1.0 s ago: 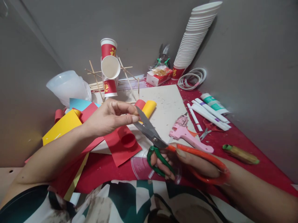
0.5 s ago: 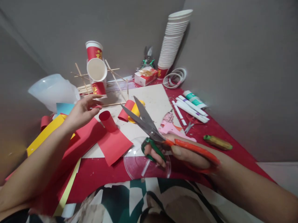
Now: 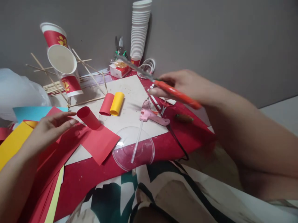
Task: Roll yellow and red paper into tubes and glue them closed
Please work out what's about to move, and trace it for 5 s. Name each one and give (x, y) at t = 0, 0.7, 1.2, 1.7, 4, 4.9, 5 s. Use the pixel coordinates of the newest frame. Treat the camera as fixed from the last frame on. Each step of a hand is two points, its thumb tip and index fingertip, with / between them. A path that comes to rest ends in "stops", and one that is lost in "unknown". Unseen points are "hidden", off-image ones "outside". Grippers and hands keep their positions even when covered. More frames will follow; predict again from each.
large scissors with green and orange handles: (158, 84) (141, 80) (133, 90) stops
small red-handled scissors: (164, 106) (164, 106) (161, 107) (158, 107) (96, 148) (97, 146) hidden
red paper tube with attached red sheet: (96, 132) (96, 132) (96, 132) (96, 132) (94, 136) (94, 138) (88, 132)
right hand: (145, 95)/(159, 94) (150, 79)/(150, 77) (169, 107)/(167, 109) (168, 105)/(169, 106) (135, 158)/(141, 155) (134, 136)/(139, 138) (135, 138)/(139, 139)

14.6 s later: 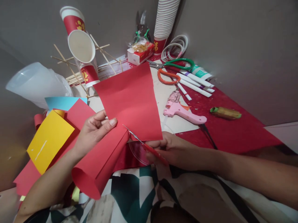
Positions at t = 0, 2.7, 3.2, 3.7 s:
small red-handled scissors: (145, 146) (148, 142) (165, 159) (160, 143)
red paper tube with attached red sheet: (121, 125) (126, 117) (122, 120) (127, 120)
left hand: (118, 121)/(118, 113) (122, 130)/(117, 116) (120, 132)/(111, 111) (120, 133)/(114, 115)
right hand: (140, 161)/(162, 160) (150, 138)/(157, 174) (169, 166)/(182, 189) (160, 154)/(176, 177)

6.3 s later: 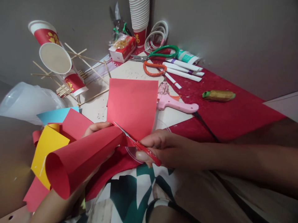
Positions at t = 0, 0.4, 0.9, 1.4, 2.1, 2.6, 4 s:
small red-handled scissors: (137, 144) (138, 145) (136, 140) (130, 143) (131, 146) stops
right hand: (133, 162)/(161, 161) (133, 162)/(157, 166) (127, 156)/(156, 156) (122, 159)/(144, 158) (125, 160)/(141, 169) (122, 160)/(141, 162) (123, 162)/(144, 162)

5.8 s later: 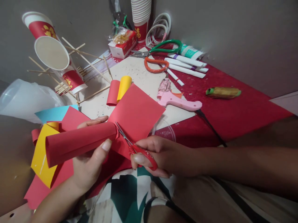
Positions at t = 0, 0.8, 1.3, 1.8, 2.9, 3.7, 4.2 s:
red paper tube with attached red sheet: (115, 128) (115, 128) (116, 128) (118, 128) (117, 140) stops
left hand: (108, 138)/(101, 121) (110, 140)/(101, 123) (110, 139)/(100, 122) (112, 141)/(104, 123) (110, 153)/(110, 133) (110, 152)/(110, 134) (109, 155)/(110, 135)
right hand: (128, 168)/(146, 166) (125, 163)/(148, 160) (125, 161)/(148, 159) (126, 161)/(147, 158) (128, 169)/(151, 161) (127, 165)/(149, 160) (125, 168)/(147, 162)

